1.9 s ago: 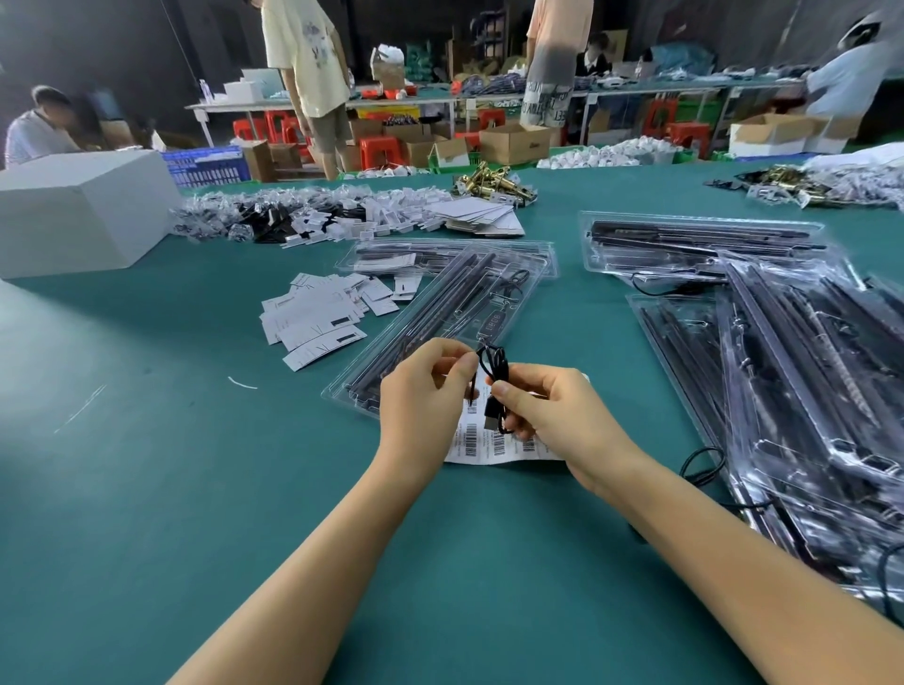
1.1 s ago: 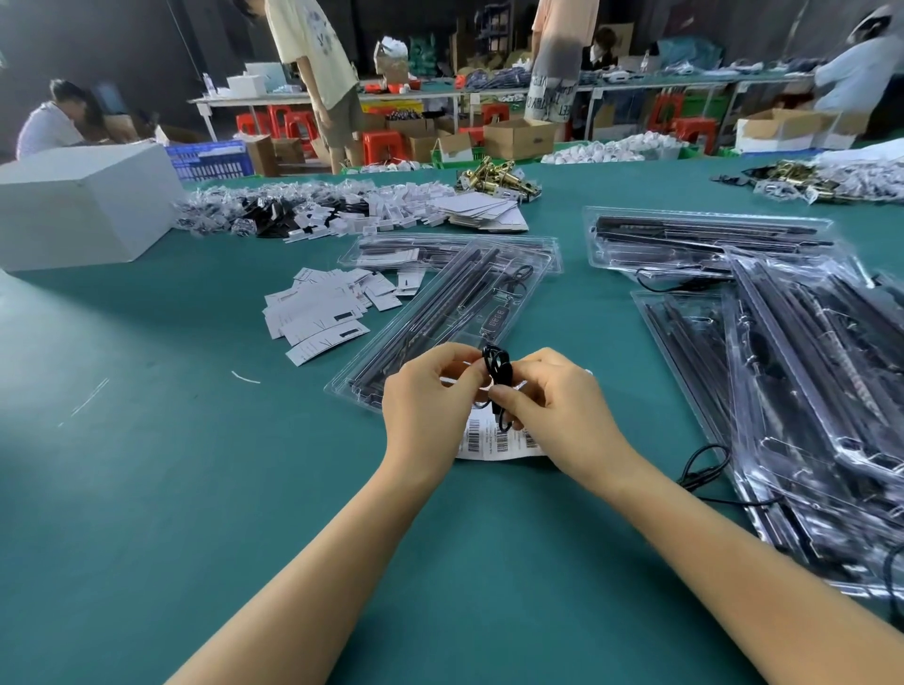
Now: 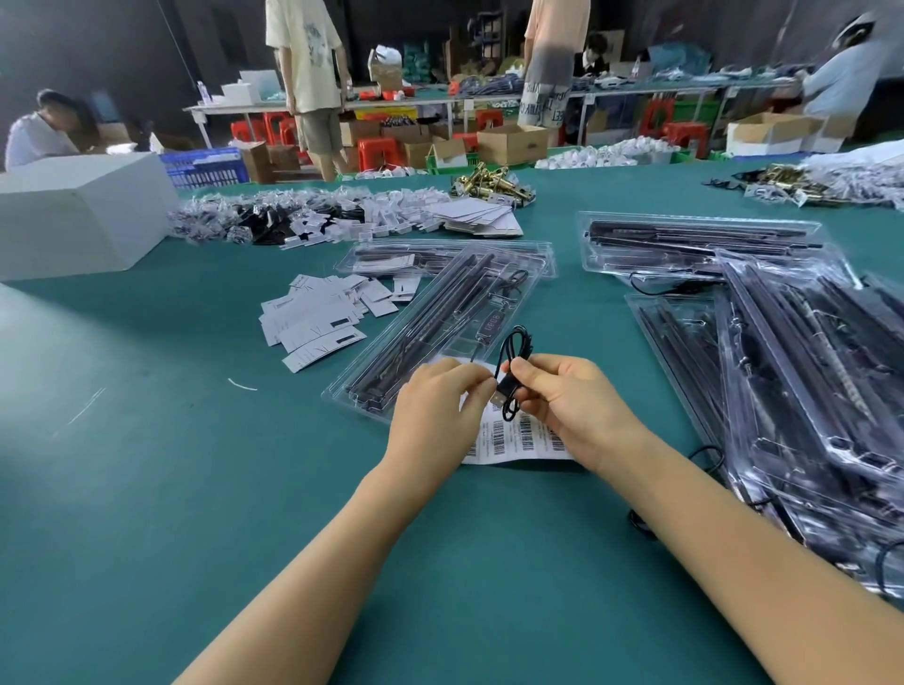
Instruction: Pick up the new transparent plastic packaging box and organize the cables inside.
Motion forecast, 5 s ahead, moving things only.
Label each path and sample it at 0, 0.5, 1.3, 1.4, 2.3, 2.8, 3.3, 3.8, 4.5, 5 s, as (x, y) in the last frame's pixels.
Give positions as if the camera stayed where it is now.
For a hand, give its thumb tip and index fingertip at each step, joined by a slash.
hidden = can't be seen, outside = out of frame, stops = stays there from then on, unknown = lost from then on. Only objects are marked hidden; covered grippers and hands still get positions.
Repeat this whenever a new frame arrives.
clear plastic packaging box with black lamp: (438, 331) (438, 331) (438, 331) (438, 331) (457, 346) (461, 348) (461, 349) (459, 351) (457, 354) (465, 356)
coiled black USB cable: (513, 373) (502, 382) (523, 377) (523, 379) (517, 412) (530, 406) (543, 402) (545, 401) (522, 410) (516, 417)
left hand: (487, 376)/(492, 385) (483, 380)/(483, 391) (473, 383)/(483, 380) (466, 390)/(474, 383) (503, 405)/(467, 409) (504, 409)/(497, 422) (504, 415)/(505, 401) (522, 411)/(510, 392) (491, 414)/(454, 406) (497, 450)/(463, 419)
right hand: (508, 363)/(498, 372) (495, 374)/(485, 379) (514, 364)/(504, 379) (514, 365)/(504, 380) (506, 402)/(512, 409) (522, 395)/(528, 402) (529, 388)/(526, 403) (533, 386)/(530, 400) (512, 395)/(513, 406) (507, 404)/(509, 413)

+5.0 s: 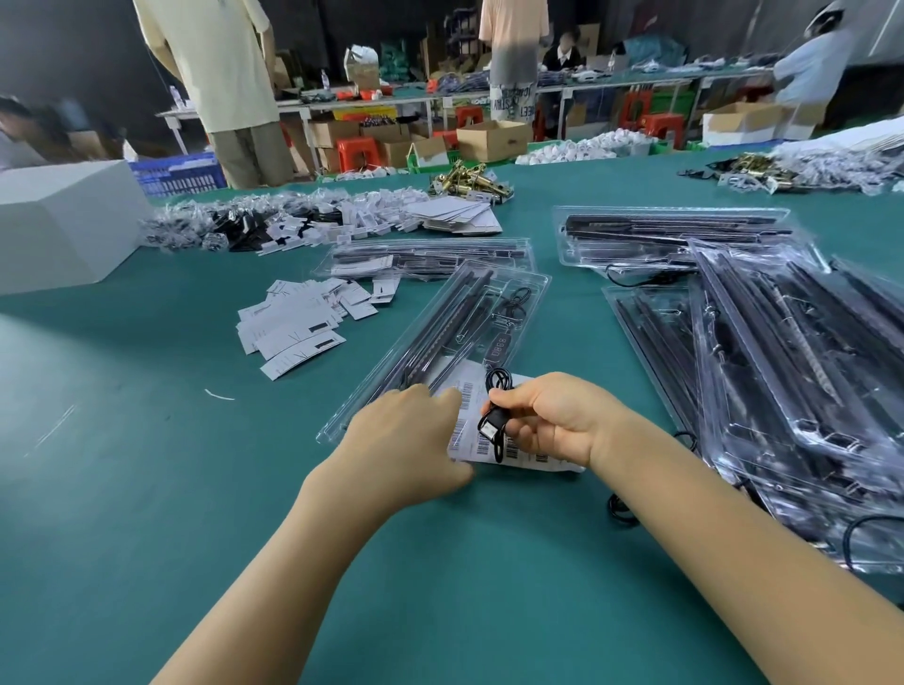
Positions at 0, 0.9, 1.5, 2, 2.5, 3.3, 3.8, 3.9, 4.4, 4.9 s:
coiled black USB cable: (496, 414) (498, 413) (499, 413) (489, 409) (474, 407) (471, 406) (468, 415) (467, 417) (457, 423) (454, 419)
left hand: (476, 448)/(441, 419) (463, 485)/(422, 447) (444, 423)/(415, 432) (415, 410)/(402, 420) (395, 404)/(387, 427) (393, 404)/(387, 424) (392, 399)/(387, 422) (389, 399)/(387, 421) (391, 400)/(383, 424) (408, 411)/(399, 430)
right hand: (486, 401)/(488, 411) (486, 402)/(489, 414) (487, 401)/(488, 412) (485, 395)/(490, 403) (489, 384)/(505, 380) (490, 381)/(498, 376) (478, 385)/(496, 399) (479, 389)/(496, 403) (474, 396)/(480, 405) (468, 405)/(464, 421)

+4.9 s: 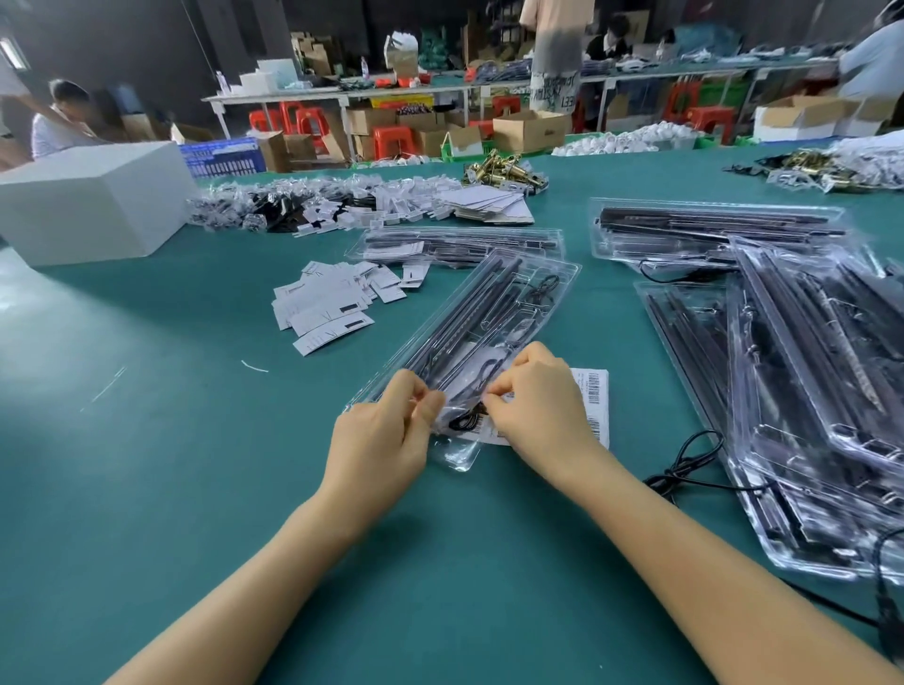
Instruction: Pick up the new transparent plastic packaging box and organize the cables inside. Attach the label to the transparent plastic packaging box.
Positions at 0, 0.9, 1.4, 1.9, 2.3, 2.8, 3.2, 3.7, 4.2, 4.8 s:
coiled black USB cable: (476, 403) (483, 392) hidden hidden hidden (486, 397) (491, 391) (487, 386) stops
small white paper card: (333, 332) (333, 332) (317, 337) (324, 358) (324, 350) (522, 331) (544, 385) (524, 387) (524, 396) (516, 398)
left hand: (433, 390)/(423, 408) (483, 442)/(458, 427) (419, 426)/(416, 460) (427, 427)/(424, 461) (444, 430)/(429, 464) (486, 446)/(474, 423) (476, 416)/(458, 407) (421, 446)/(464, 407) (438, 452)/(470, 429) (414, 468)/(442, 426)
right hand: (491, 390)/(486, 406) (476, 321)/(479, 327) (338, 347)/(321, 317) (328, 352)/(329, 347) (328, 336)/(331, 328) (537, 322)/(539, 326) (556, 384)/(558, 378) (535, 384)/(546, 377) (535, 392)/(543, 389) (531, 394)/(541, 389)

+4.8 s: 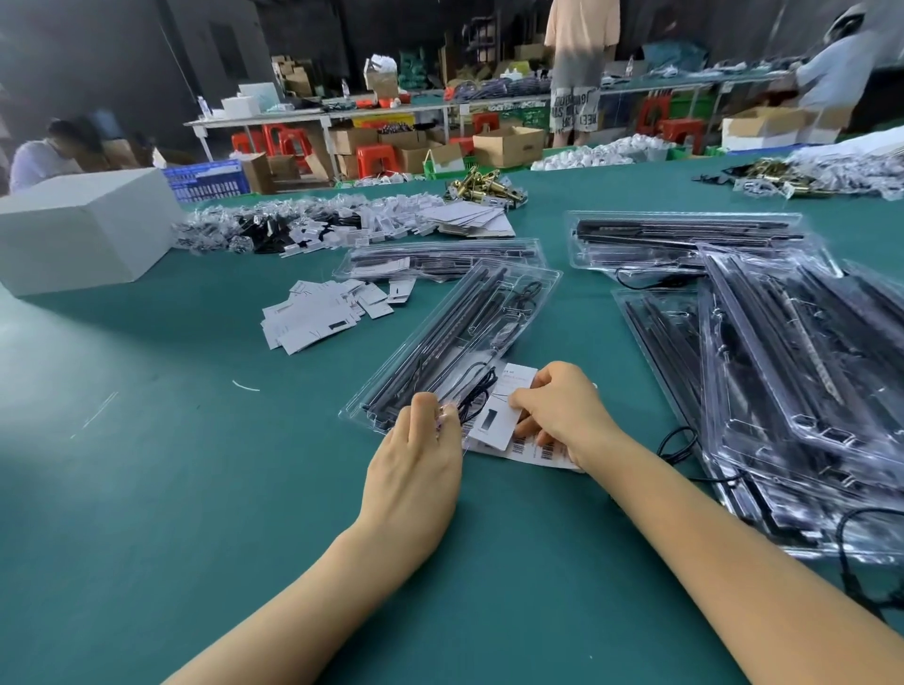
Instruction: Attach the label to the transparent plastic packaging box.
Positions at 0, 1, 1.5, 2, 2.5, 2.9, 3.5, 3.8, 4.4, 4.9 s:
coiled black USB cable: (473, 394) (461, 390) (455, 389) (450, 388) (452, 386) stops
small white paper card: (503, 405) (493, 392) (478, 395) (475, 393) (479, 391) (481, 396) (468, 386) (471, 388) (479, 385) (480, 382)
left hand: (406, 477)/(432, 435) (429, 447)/(447, 439) (430, 450)/(445, 447) (430, 452)/(447, 444) (413, 487)/(434, 467) (430, 443)/(449, 407) (431, 444)/(443, 437) (413, 487)/(445, 440) (427, 478)/(468, 434) (462, 456)/(469, 409)
right hand: (517, 401)/(527, 395) (503, 397)/(512, 394) (490, 387)/(497, 390) (483, 383)/(487, 393) (486, 386)/(493, 395) (487, 386)/(491, 380) (476, 375)/(481, 395) (475, 378)/(488, 393) (481, 367)/(505, 364) (482, 376)/(498, 376)

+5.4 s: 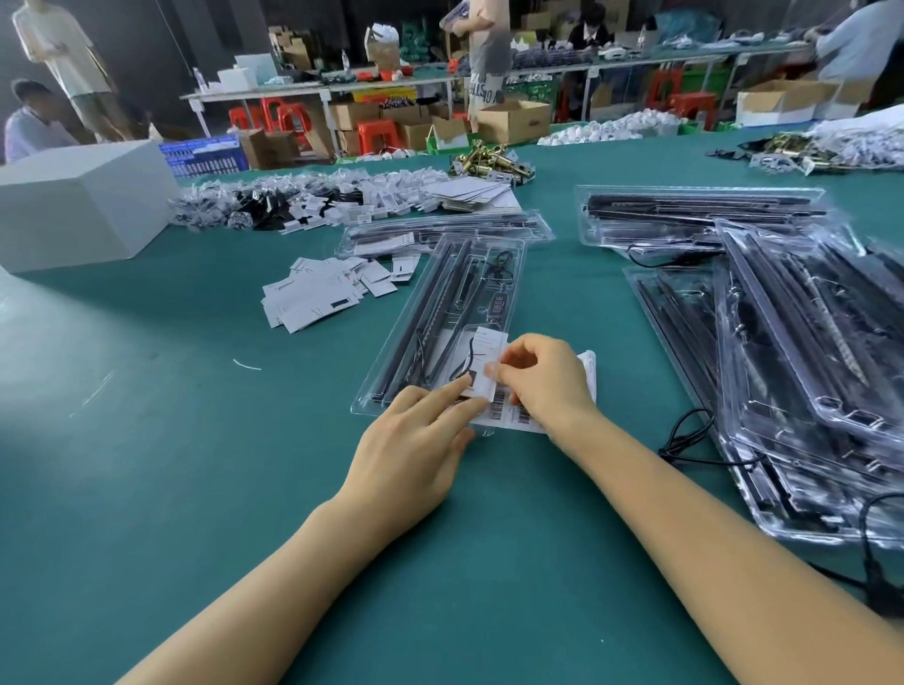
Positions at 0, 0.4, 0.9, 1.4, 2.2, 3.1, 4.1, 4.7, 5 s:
clear plastic packaging box with black lamp: (448, 326) (443, 325) (442, 325) (443, 325) (453, 327) (476, 236) (404, 226) (402, 254) (396, 209)
coiled black USB cable: (463, 366) (458, 361) (458, 363) (461, 366) (469, 369) (508, 292) (480, 305) (474, 303) (485, 299)
small white paper card: (484, 363) (479, 355) (476, 355) (478, 363) (487, 368) (527, 285) (487, 286) (478, 287) (490, 276)
left hand: (463, 433)/(478, 404) (458, 399)/(461, 396) (458, 398)/(459, 398) (473, 415)/(471, 413) (478, 432)/(474, 431) (432, 306)/(449, 325) (462, 357)/(449, 326) (452, 353)/(446, 328) (465, 355)/(452, 325)
right hand: (483, 364)/(499, 359) (463, 375)/(469, 382) (469, 373)/(462, 360) (493, 368)/(477, 370) (490, 374)/(503, 394) (517, 334)/(507, 311) (501, 361)/(507, 350) (495, 359)/(503, 345) (507, 359)/(512, 345)

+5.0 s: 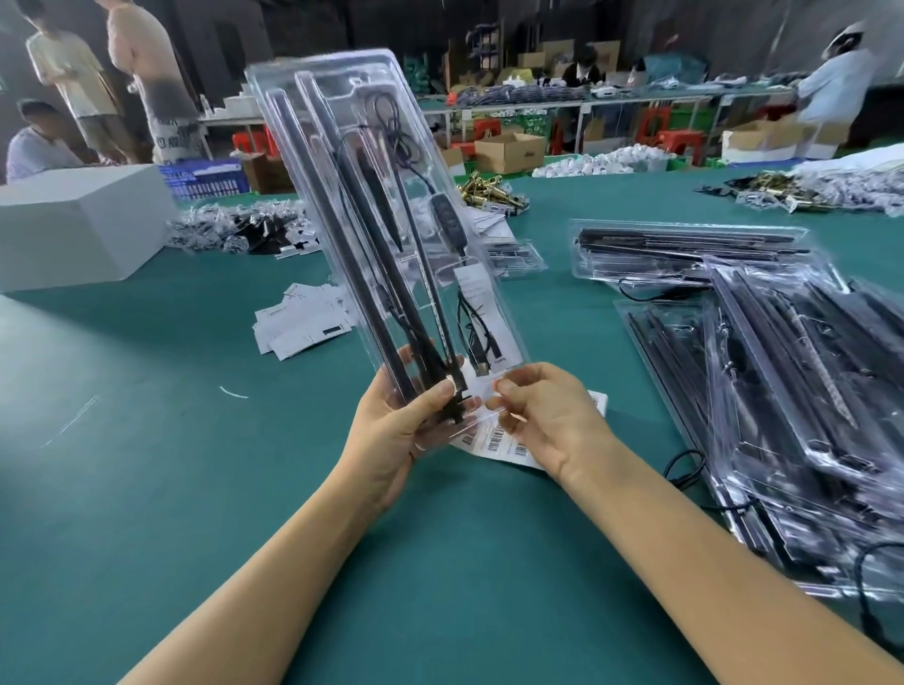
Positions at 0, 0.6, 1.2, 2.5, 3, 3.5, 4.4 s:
clear plastic packaging box with black lamp: (388, 243) (379, 264) (372, 324) (432, 323) (444, 356) (460, 355) (454, 359)
coiled black USB cable: (476, 333) (461, 328) (444, 334) (535, 316) (536, 357) (558, 353) hidden
small white paper card: (482, 311) (466, 310) (450, 324) (525, 334) hidden hidden hidden
barcode label sheet: (518, 431) (518, 431) (518, 431) (518, 431) (518, 431) (522, 406) (503, 421)
left hand: (455, 390)/(443, 358) (439, 382)/(433, 356) (410, 370)/(386, 340) (304, 353)/(304, 344) (310, 363)/(323, 375) (329, 366)/(335, 384) (324, 379)/(319, 408)
right hand: (498, 392)/(503, 379) (491, 367)/(489, 367) (508, 354)/(507, 339) (590, 305)/(577, 326) (575, 356)/(597, 357) (496, 419)/(559, 376) (518, 376)/(522, 366)

